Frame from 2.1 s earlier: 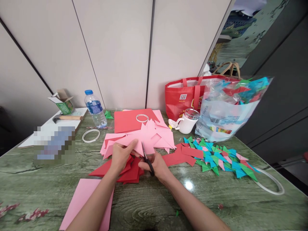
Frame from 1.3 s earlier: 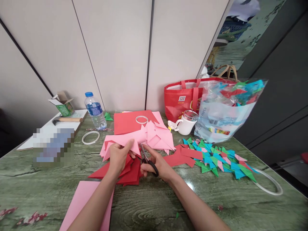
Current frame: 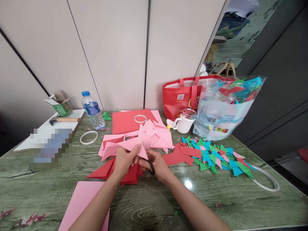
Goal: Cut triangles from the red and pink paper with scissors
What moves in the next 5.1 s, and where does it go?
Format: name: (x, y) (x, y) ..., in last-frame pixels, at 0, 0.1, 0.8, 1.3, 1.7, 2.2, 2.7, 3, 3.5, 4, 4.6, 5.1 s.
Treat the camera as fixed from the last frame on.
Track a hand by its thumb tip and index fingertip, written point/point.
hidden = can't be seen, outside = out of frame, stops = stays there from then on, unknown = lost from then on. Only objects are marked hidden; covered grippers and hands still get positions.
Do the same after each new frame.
black-handled scissors: (150, 164) (150, 164) (149, 163) (149, 160) (150, 157) (147, 159) (176, 137) (176, 139) (168, 144) (160, 148) (150, 161) (152, 162)
folded pink paper triangle: (135, 147) (135, 147) (135, 147) (137, 148) (138, 148) (112, 141) stops
small pink paper strip: hidden hidden hidden hidden hidden (144, 156) (161, 153) (172, 152) (190, 148) stops
large folded pink paper: hidden hidden hidden hidden hidden hidden hidden hidden (151, 130) (146, 138) (128, 128) (140, 129)
left hand: (141, 146)/(136, 159) (141, 146)/(136, 159) (142, 148)/(137, 158) (144, 149)/(138, 158) (144, 148)/(138, 159) (123, 138)/(123, 139) (134, 141)/(134, 142) (140, 143)/(141, 146) (148, 148)/(147, 140) (147, 150)/(146, 150) (130, 138)/(132, 142) (139, 143)/(140, 148)
right hand: (139, 163)/(139, 160) (139, 163)/(139, 160) (138, 163)/(141, 161) (139, 162)/(142, 158) (141, 155)/(145, 156) (144, 159)/(147, 151) (178, 140)/(177, 135) (177, 138)/(179, 135) (158, 145)/(162, 142) (151, 148)/(156, 144) (142, 174)/(142, 159) (145, 172)/(143, 160)

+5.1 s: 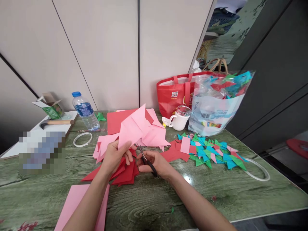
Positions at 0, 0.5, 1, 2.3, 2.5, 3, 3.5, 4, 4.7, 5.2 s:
large folded pink paper: (133, 128) (137, 136) (138, 137) (136, 137) (136, 137) (132, 143) (134, 146) stops
left hand: (132, 143)/(134, 148) (138, 148)/(137, 153) (138, 149)/(137, 153) (138, 149)/(138, 154) (137, 149)/(138, 155) (131, 143)/(135, 149) (136, 147)/(137, 154) (136, 147)/(136, 155) stops
right hand: (139, 172)/(138, 160) (140, 166)/(137, 158) (140, 167)/(138, 157) (137, 166)/(138, 163) (137, 165)/(138, 162) (137, 165)/(140, 164) (137, 169)/(137, 163) (137, 172)/(138, 164) (136, 171)/(139, 165) (136, 167)/(139, 166)

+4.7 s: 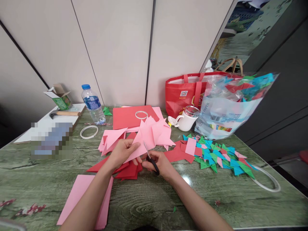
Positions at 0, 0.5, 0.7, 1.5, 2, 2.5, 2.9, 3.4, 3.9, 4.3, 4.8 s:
large folded pink paper: (141, 142) (140, 143) (140, 143) (141, 150) (141, 150) (141, 150) (141, 150) (140, 151) (140, 150) (139, 149) (137, 148)
left hand: (142, 144)/(140, 152) (142, 143)/(141, 151) (142, 143)/(142, 150) (144, 143)/(139, 153) (144, 143)/(138, 154) (144, 143)/(138, 154) (144, 143)/(139, 153) (140, 139)/(135, 150) (139, 140)/(135, 149) (138, 140)/(134, 149) (136, 139)/(130, 147)
right hand: (141, 166)/(144, 161) (141, 163)/(144, 162) (141, 163)/(144, 162) (142, 167)/(141, 161) (141, 166)/(142, 162) (140, 165)/(143, 161) (140, 165)/(143, 161) (139, 166)/(144, 161) (140, 168)/(154, 163) (139, 169)/(151, 165) (140, 169)/(150, 160)

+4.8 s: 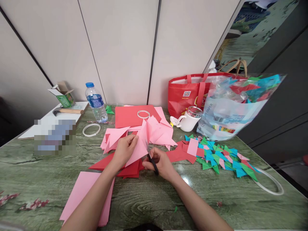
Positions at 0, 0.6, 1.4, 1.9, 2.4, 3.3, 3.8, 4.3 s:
large folded pink paper: (140, 147) (138, 150) (142, 156) (144, 158) stops
left hand: (139, 137)/(133, 146) (140, 137)/(135, 146) (146, 141)/(147, 136) (148, 143)/(144, 150) (148, 144)/(144, 152) stops
right hand: (143, 167)/(153, 159) (146, 172)/(143, 146) (145, 171)/(142, 158) (143, 172)/(144, 158) (143, 170)/(143, 158) (143, 170)/(143, 158) (142, 170)/(142, 159) (142, 169)/(143, 162)

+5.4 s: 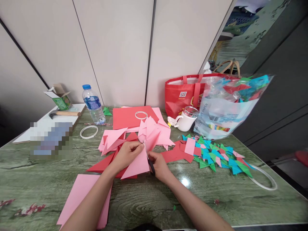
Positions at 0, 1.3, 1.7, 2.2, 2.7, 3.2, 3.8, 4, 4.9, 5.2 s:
black-handled scissors: (150, 163) (161, 151) (160, 150) (164, 147) (167, 145) (166, 146) (149, 157) stops
large folded pink paper: (138, 164) (127, 167) stops
folded pink paper piece: (152, 139) (151, 144) (149, 152) (148, 152) (150, 154) (150, 150) (139, 129) (144, 132) stops
left hand: (145, 145)/(135, 153) (142, 144)/(144, 144) (143, 141)/(144, 140) (147, 148)/(144, 156) (147, 150)/(143, 165) (146, 144)/(149, 147) (137, 136)/(138, 140) (142, 140)/(143, 143) (145, 144)/(146, 146) (144, 143)/(145, 145)
right hand: (139, 167)/(143, 164) (155, 147)/(158, 145) (151, 150)/(154, 145) (155, 147)/(159, 142) (157, 145)/(161, 140) (156, 146)/(159, 140) (142, 162)/(140, 155) (142, 163)/(141, 158) (142, 161)/(142, 155) (141, 161)/(144, 157)

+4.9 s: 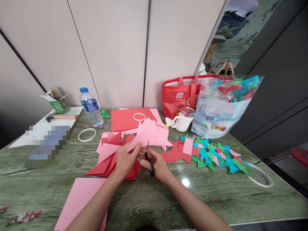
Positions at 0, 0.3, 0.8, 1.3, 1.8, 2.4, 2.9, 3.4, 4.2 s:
folded pink paper piece: (144, 135) (144, 135) (144, 135) (145, 135) (145, 135) (147, 136) (147, 136) (147, 137) (142, 141)
left hand: (143, 145)/(144, 148) (142, 145)/(144, 147) (142, 145)/(143, 147) (143, 145)/(144, 147) (143, 145)/(144, 147) (144, 146)/(145, 153) (145, 146)/(146, 152) (145, 146)/(146, 153) (135, 141)/(140, 147)
right hand: (140, 163)/(140, 156) (140, 163)/(142, 158) (140, 164)/(141, 157) (140, 164)/(144, 160) (139, 164)/(142, 158) (140, 164)/(143, 154) (141, 163)/(145, 156) (140, 162)/(146, 158) (140, 167)/(145, 161)

